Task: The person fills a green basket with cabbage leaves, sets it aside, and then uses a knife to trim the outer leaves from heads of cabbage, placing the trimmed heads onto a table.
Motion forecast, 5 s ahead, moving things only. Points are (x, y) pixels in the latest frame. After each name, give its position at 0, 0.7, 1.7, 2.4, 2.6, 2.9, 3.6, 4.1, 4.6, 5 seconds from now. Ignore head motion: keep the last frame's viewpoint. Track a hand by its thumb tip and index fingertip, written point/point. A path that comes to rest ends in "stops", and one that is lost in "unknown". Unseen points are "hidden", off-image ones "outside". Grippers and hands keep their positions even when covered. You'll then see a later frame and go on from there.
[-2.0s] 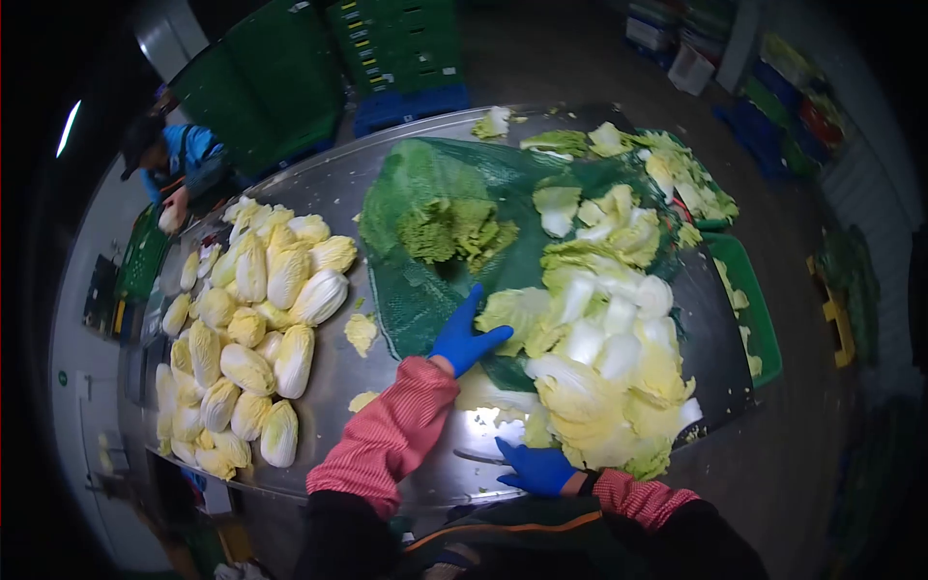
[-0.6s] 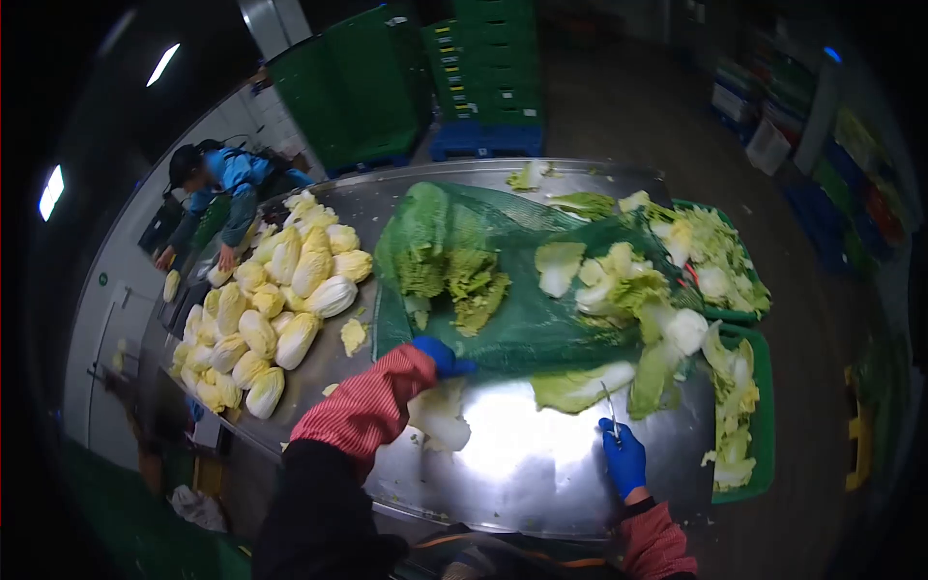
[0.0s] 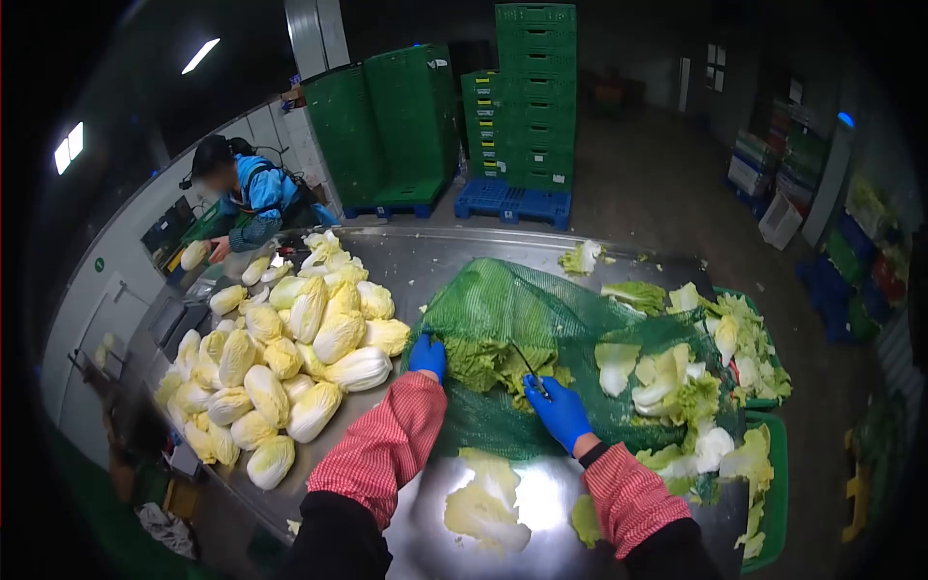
knife: (526, 365) (524, 324) (659, 519) (635, 489) (636, 490) (638, 493) (660, 513) (661, 531) (649, 511) (639, 495)
green mesh sack: (536, 355) (551, 344) (606, 404) stops
napa cabbage head: (490, 336) (488, 340) (603, 498) (598, 497) (600, 498) (587, 535) (611, 522) (610, 535) (613, 508) (614, 499)
left hand: (437, 342)/(429, 334) (486, 339)/(448, 317) (612, 538)/(602, 470) (595, 525)/(598, 463) (595, 527)/(600, 465) (570, 569)/(606, 535) (620, 513)/(633, 450) (598, 531)/(602, 502) (622, 522)/(611, 468) (616, 526)/(610, 466)
right hand: (527, 392)/(532, 381) (501, 350)/(526, 335) (647, 548)/(645, 537) (638, 503)/(636, 499) (624, 503)/(623, 497) (659, 514)/(654, 514) (646, 534)/(651, 526) (644, 550)/(645, 543) (681, 556)/(694, 546) (627, 514)/(636, 499)

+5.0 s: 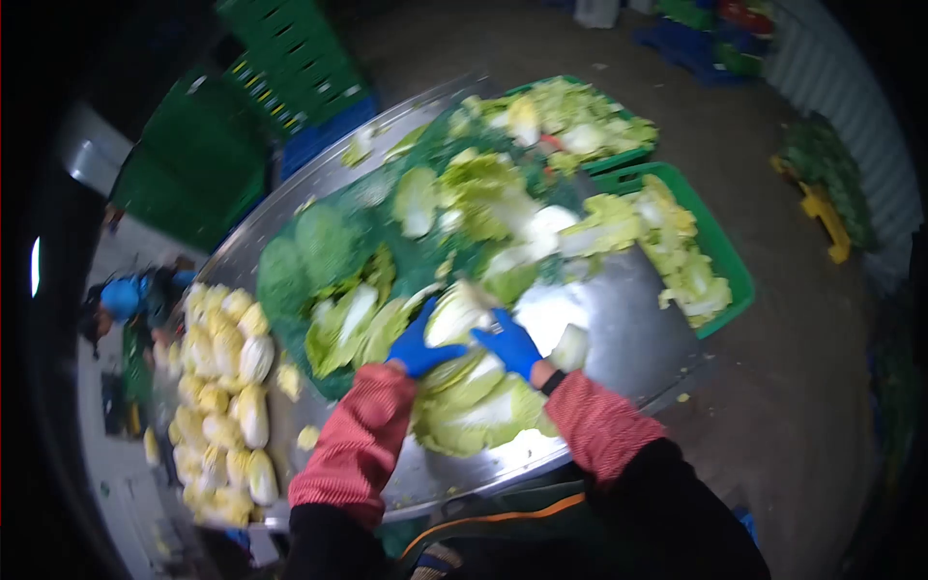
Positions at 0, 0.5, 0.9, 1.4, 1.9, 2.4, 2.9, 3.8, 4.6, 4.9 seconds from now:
knife: (481, 309) (506, 347) (522, 345) (509, 343) (492, 331) (531, 347) (520, 353) (463, 313) (462, 307) (498, 321)
napa cabbage head: (458, 326) (484, 360) (472, 360) (471, 353) (461, 358) (465, 345) (447, 361) (431, 366) (437, 382) (410, 384)
left hand: (464, 351)/(431, 299) (494, 406)/(454, 339) (478, 405)/(438, 346) (482, 391)/(440, 339) (464, 365)/(438, 339) (472, 345)/(439, 312) (391, 353)/(340, 321) (435, 393)/(380, 328) (394, 380)/(404, 340) (362, 375)/(405, 350)
right hand: (475, 333)/(489, 314) (508, 371)/(510, 355) (536, 370)/(535, 365) (522, 366)/(522, 364) (488, 356)/(507, 341) (538, 381)/(543, 375) (532, 378)/(534, 368) (462, 384)/(474, 327) (452, 373)/(462, 335) (503, 370)/(509, 336)

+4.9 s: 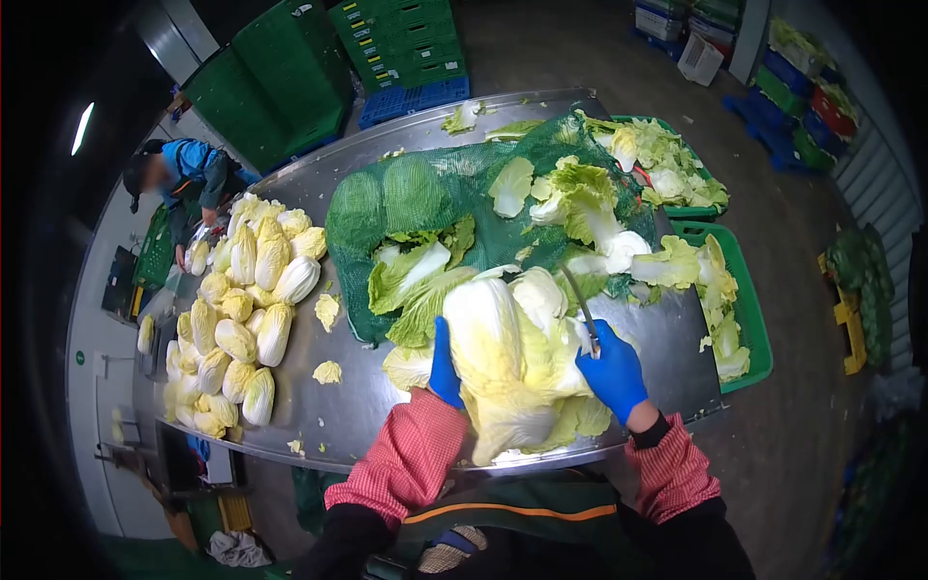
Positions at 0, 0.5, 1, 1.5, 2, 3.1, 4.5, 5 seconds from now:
knife: (583, 309) (552, 300) (576, 301) (586, 305) (551, 306) (578, 311) (595, 307) (539, 266)
napa cabbage head: (486, 341) (512, 346) (492, 340) (508, 353) (513, 360) (533, 365) (541, 354) (510, 332)
left hand: (446, 317)/(489, 309) (489, 323)/(497, 302) (449, 300)/(507, 284) (466, 312)/(526, 310) (473, 314)/(524, 310) (511, 325)/(548, 317) (525, 351)/(533, 306) (483, 347)/(455, 277)
right hand: (575, 353)/(586, 325) (547, 350)/(554, 317) (558, 339)/(587, 298) (564, 336)/(592, 293) (550, 363)/(553, 317) (564, 366)/(565, 327) (584, 342)/(587, 321) (548, 314)/(530, 302)

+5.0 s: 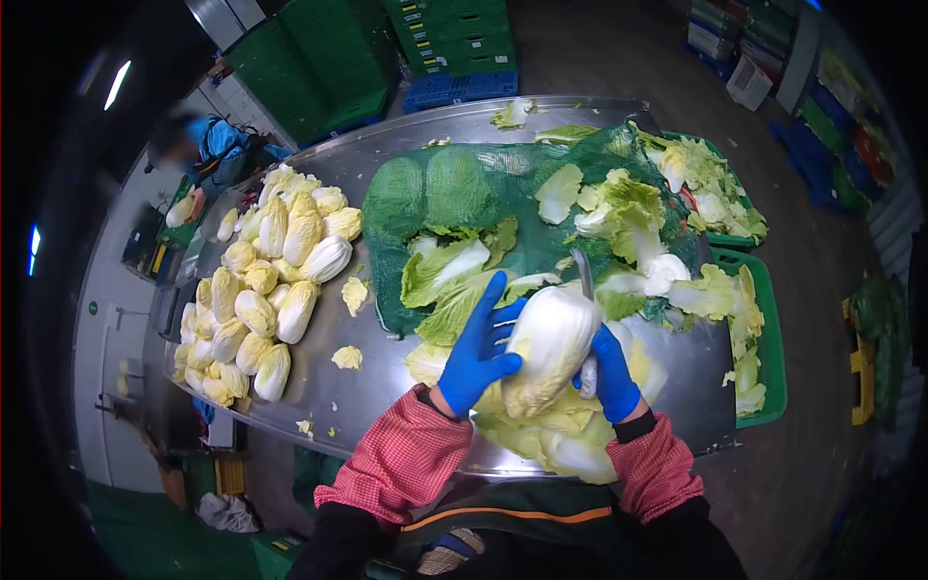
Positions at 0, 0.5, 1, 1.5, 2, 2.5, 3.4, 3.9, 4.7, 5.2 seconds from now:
knife: (586, 283) (480, 354) (506, 272) (420, 282) (432, 366) (442, 427) (542, 359) (596, 318) (535, 217) (501, 168)
green mesh sack: (515, 217) (515, 217) (515, 217) (515, 217) (515, 217) (515, 217) (515, 217) (501, 216) (516, 225) (486, 194)
napa cabbage head: (550, 348) (461, 349) (511, 350) (356, 295) (235, 267) (276, 225) stops
pile of pale cabbage leaves: (568, 413) (568, 413) (568, 413) (568, 413) (540, 368) (569, 379) (731, 302) (723, 308) stops
left hand: (526, 366)/(502, 285) (430, 342)/(418, 307) (416, 352)/(390, 314) (314, 311)/(341, 306) (215, 257)/(230, 247) (482, 378)/(460, 340) (674, 331)/(672, 321) (428, 243)/(430, 245) (429, 209)/(433, 223) (442, 174)/(461, 190)
right hand: (589, 335)/(570, 318) (465, 330)/(468, 303) (530, 327)/(502, 320) (415, 317)/(419, 303) (403, 387)/(417, 363) (457, 448)/(452, 416) (748, 351)/(745, 360) (587, 330)/(584, 321) (533, 293)/(536, 283) (500, 178)/(514, 176)

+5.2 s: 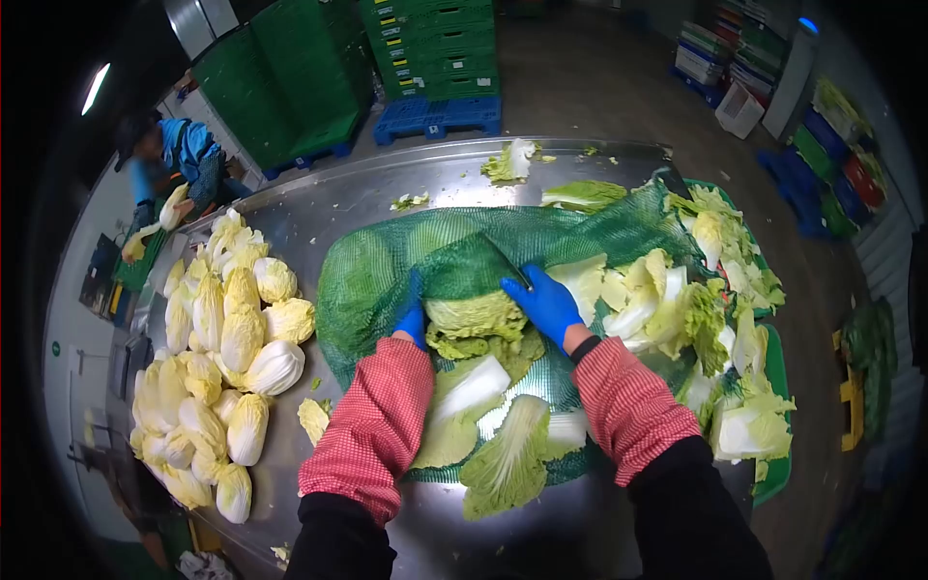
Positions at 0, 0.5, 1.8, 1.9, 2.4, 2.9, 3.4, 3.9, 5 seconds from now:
knife: (508, 264) (530, 360) (697, 512) (697, 512) (677, 505) (683, 528) (689, 549) hidden (710, 524)
green mesh sack: (478, 283) (488, 315) (536, 407) stops
napa cabbage head: (467, 290) (481, 400) (628, 522) (630, 520) (632, 516) (625, 528) (627, 541) (649, 528) (662, 515)
left hand: (420, 269)/(446, 283) (427, 343)/(494, 354) (633, 571)/(636, 511) (634, 570)/(636, 511) (639, 557)/(639, 502) (629, 571)/(627, 528) outside/(606, 569) (547, 575)/(541, 546) (658, 527)/(648, 521)
right hand: (507, 284)/(524, 272) (520, 413)/(546, 358) (692, 548)/(692, 529) (694, 547)/(696, 530) (676, 527)/(673, 523) (679, 524)/(674, 519) (688, 559)/(694, 533) (735, 570)/(759, 536) (689, 561)/(706, 518)

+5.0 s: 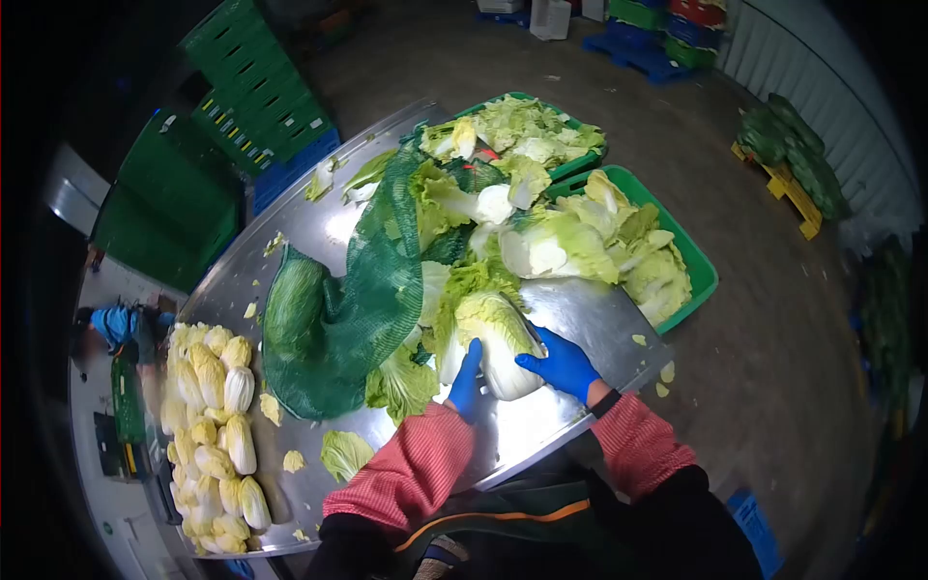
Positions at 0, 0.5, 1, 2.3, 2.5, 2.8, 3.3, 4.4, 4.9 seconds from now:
knife: (528, 325) (516, 299) (522, 298) (490, 338) (471, 326) (488, 317) (453, 329) (461, 318) (448, 323)
napa cabbage head: (496, 342) (489, 344) (494, 347) (454, 379) (454, 379) (417, 370) (424, 393) (417, 390) (436, 393)
left hand: (473, 345)/(492, 354) (492, 372)/(453, 314) (504, 382)/(465, 312) (448, 374)/(436, 348) (431, 367)/(436, 346) (371, 361)/(413, 339) (392, 377)/(418, 358) (374, 379)/(413, 359) (385, 363)/(425, 358)
right hand: (519, 363)/(533, 325) (513, 327)/(517, 330) (527, 309)/(516, 327) (494, 366)/(503, 365) (467, 375)/(482, 337) (489, 379)/(494, 336) (450, 392)/(463, 341) (467, 369)/(474, 322) (440, 385)/(453, 343)

